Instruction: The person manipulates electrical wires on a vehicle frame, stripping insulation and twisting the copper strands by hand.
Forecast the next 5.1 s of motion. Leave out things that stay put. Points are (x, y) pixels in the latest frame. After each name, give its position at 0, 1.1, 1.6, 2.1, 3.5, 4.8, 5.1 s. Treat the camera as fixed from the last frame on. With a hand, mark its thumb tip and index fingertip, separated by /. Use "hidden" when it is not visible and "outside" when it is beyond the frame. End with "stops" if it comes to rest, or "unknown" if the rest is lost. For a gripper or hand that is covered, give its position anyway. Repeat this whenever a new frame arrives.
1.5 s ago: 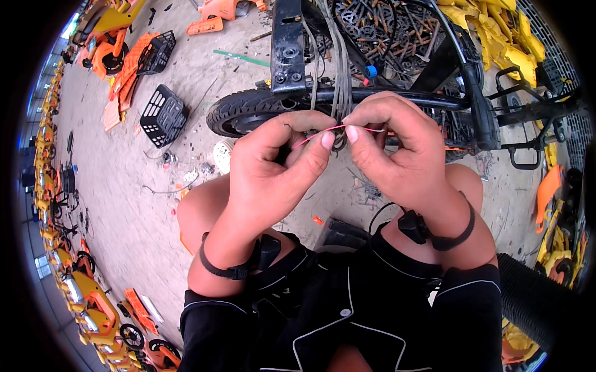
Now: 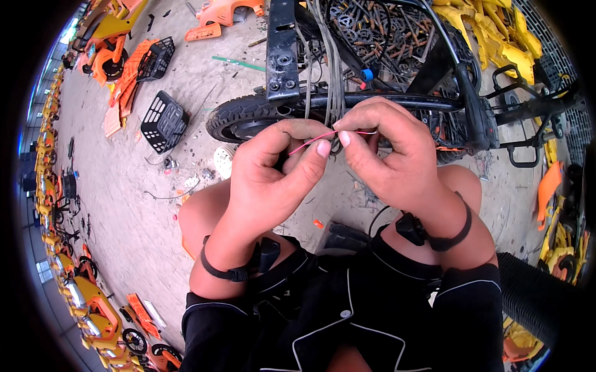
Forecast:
thin red electrical wire: (332, 133) hidden (321, 114) (338, 140) (316, 139) (336, 160) (333, 158)
left hand: (328, 148)/(327, 135) (234, 97)/(234, 72) (260, 117)/(282, 102) (295, 130)/(310, 109) (312, 149)/(311, 148) (305, 201)/(309, 209) (310, 204)/(303, 210)
right hand: (346, 139)/(341, 128) (319, 108)/(327, 102) (360, 125)/(362, 116) (350, 144)/(348, 134) (325, 145)/(323, 134) (325, 165)/(333, 158) (325, 161)/(336, 154)

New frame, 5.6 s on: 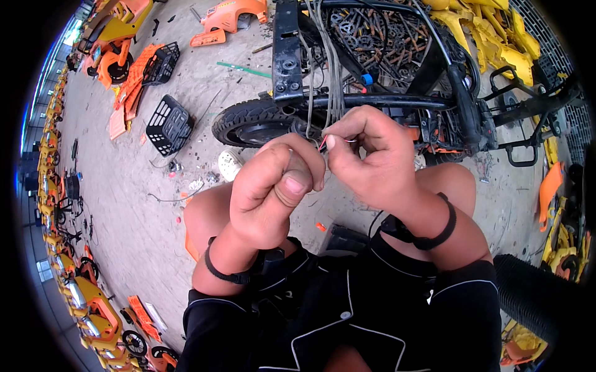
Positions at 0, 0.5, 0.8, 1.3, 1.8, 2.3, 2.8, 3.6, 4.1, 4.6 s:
thin red electrical wire: (323, 144) (306, 138) (310, 142) (299, 137) (295, 133) (307, 134) (320, 134) (343, 152) (344, 155) (357, 157)
left hand: (303, 182)/(301, 192) (233, 122)/(263, 153) (237, 124)/(257, 146) (225, 116)/(253, 135) (231, 110)/(258, 127) (268, 109)/(281, 125) (261, 117)/(273, 109) unknown
right hand: (322, 143)/(330, 140) (335, 140)/(323, 138) (345, 135)/(332, 142) (326, 146)/(320, 140) (333, 148)/(320, 144) (341, 144)/(335, 147) (349, 134)/(342, 138) (371, 159)/(368, 156) (372, 158)/(369, 157) (377, 155)/(378, 148)

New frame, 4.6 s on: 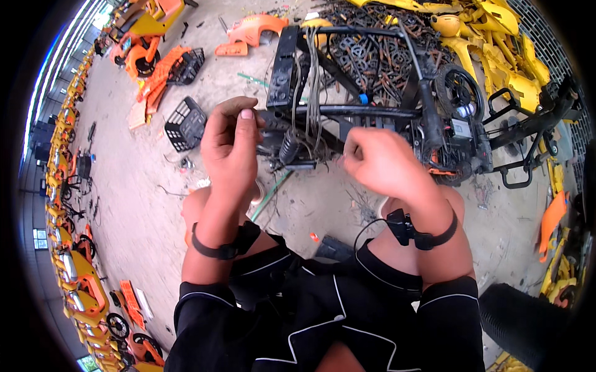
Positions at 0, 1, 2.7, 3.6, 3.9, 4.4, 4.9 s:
thin red electrical wire: (335, 160) (340, 172) hidden hidden (390, 169) (307, 191) (301, 164)
left hand: (247, 112)/(252, 103) (316, 150)/(324, 153) (283, 134)/(290, 139) (305, 163)/(309, 148) (303, 163)/(305, 144) (283, 169)/(284, 160) (295, 175)/(293, 161)
right hand: (352, 159)/(355, 154) (368, 172)/(370, 171) unknown

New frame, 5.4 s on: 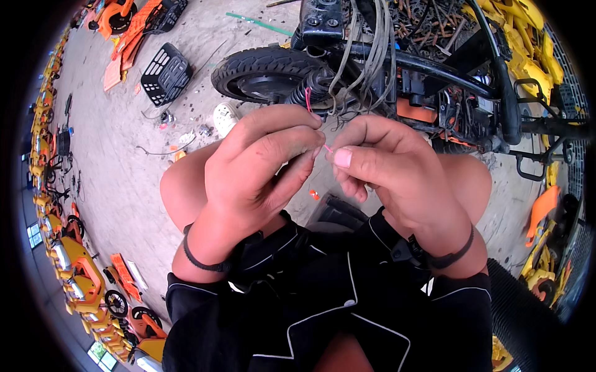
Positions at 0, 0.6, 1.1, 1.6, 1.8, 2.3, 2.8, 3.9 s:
thin red electrical wire: (322, 139) (316, 126) (338, 132) (341, 136) (342, 136) (338, 131) (328, 138) (318, 146)
left hand: (310, 151)/(315, 136) (296, 152)/(296, 133) (315, 160)/(320, 139) (322, 162)/(323, 145) (322, 159)/(322, 144) (318, 156)/(319, 139) (314, 162)/(311, 155) (307, 158)/(301, 150)
right hand: (341, 151)/(331, 159) (328, 160)/(328, 152) (340, 156)/(340, 146) (337, 162)/(349, 161) (337, 161)/(342, 156) (339, 152)/(339, 146) (336, 161)/(336, 155) (343, 176)/(342, 169)

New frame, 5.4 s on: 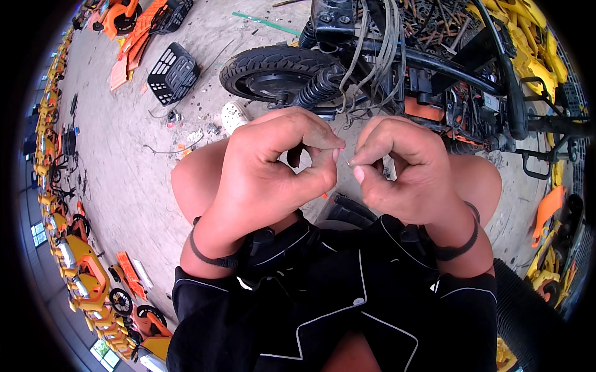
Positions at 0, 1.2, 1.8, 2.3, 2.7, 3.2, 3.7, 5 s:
thin red electrical wire: (342, 152) (326, 153) (339, 167) (355, 149) (353, 135) (360, 140) (361, 134) (319, 141)
left hand: (327, 161)/(330, 149) (309, 132)/(306, 131) (296, 131)/(292, 124) (343, 163)/(350, 145) (345, 153)/(347, 136) (352, 152)/(353, 138) (357, 151)/(359, 128) (291, 161)/(288, 153)
right hand: (354, 173)/(363, 168) (356, 207)/(364, 205) (376, 188)/(375, 183) (402, 143)/(389, 140) (373, 148)/(368, 116) (370, 146)/(365, 133) (365, 145)/(360, 135) (391, 106)/(390, 104)

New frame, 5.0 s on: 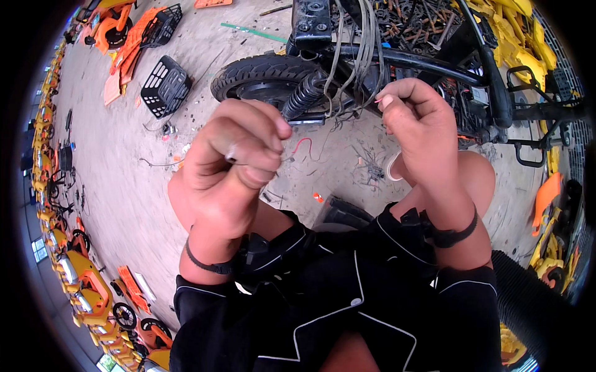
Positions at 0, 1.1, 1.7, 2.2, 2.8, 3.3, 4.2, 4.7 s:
thin red electrical wire: (302, 144) (328, 151) (329, 159) (331, 156) (333, 159) (341, 156) (323, 153) (322, 155)
left hand: (276, 164)/(273, 156) (313, 135)/(318, 130) (330, 143)/(333, 131) (329, 147)/(332, 138) (327, 154)/(325, 151) (320, 150)/(318, 151) (308, 145)/(310, 138) (309, 146)/(308, 141)
right hand: (373, 106)/(372, 104) (340, 160)/(332, 149) (334, 163)/(333, 159) (335, 157)/(333, 156) (338, 148)/(331, 149) (343, 153)/(340, 149) (332, 148)/(319, 143) (331, 151)/(323, 149)

